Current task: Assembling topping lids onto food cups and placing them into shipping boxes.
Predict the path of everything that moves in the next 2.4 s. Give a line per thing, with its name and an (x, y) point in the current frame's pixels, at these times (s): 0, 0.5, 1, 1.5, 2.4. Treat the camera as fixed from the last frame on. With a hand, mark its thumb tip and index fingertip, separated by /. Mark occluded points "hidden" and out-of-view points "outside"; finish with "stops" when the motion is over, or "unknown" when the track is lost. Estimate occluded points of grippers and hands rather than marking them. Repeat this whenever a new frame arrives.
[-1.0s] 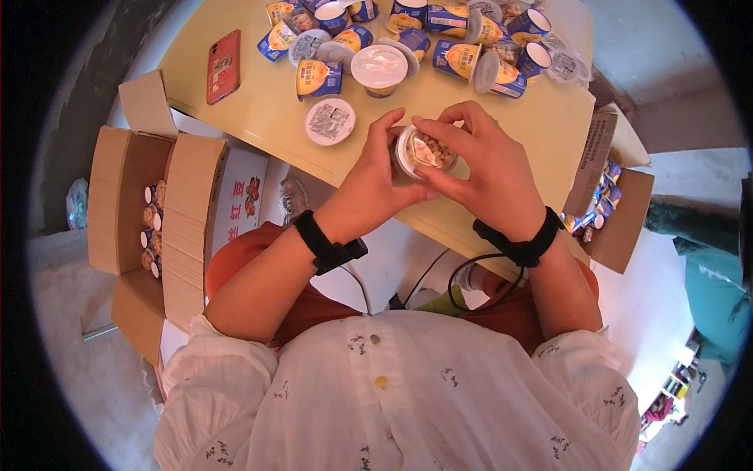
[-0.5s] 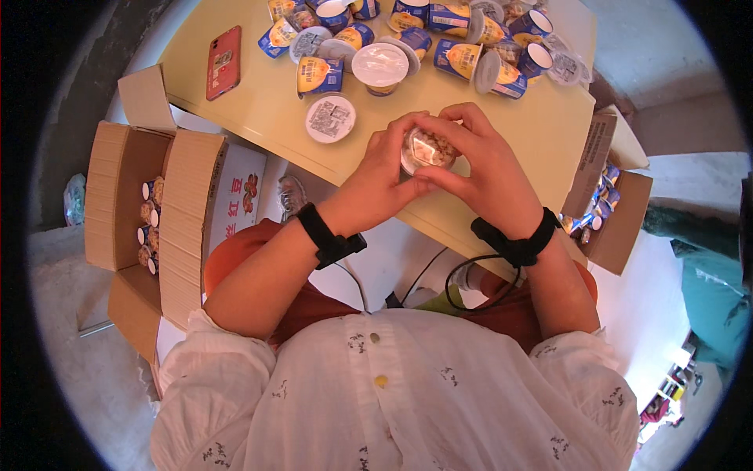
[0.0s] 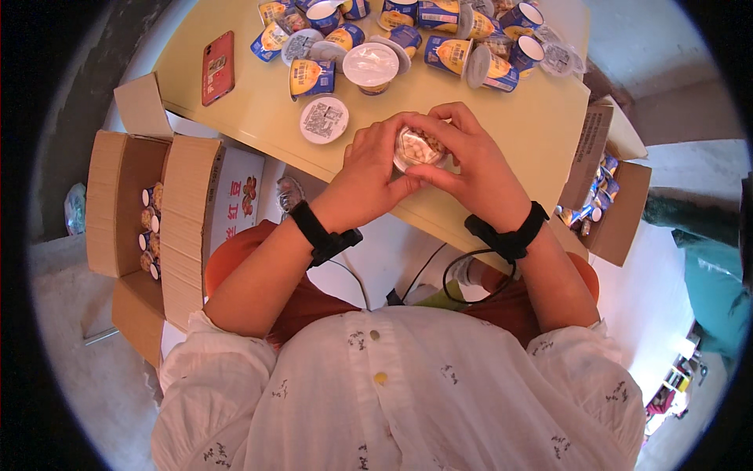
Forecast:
food cup with clear nut-filled topping lid: (419, 147) (419, 143) (422, 143) (433, 130) (452, 142)
left hand: (417, 182)/(408, 117) (424, 180)/(414, 115) (430, 181)/(412, 122) (446, 171)/(430, 100) (447, 184)/(449, 105)
right hand: (416, 175)/(411, 122) (427, 174)/(426, 114) (438, 170)/(437, 110) (454, 152)/(447, 108) (490, 132)/(455, 114)

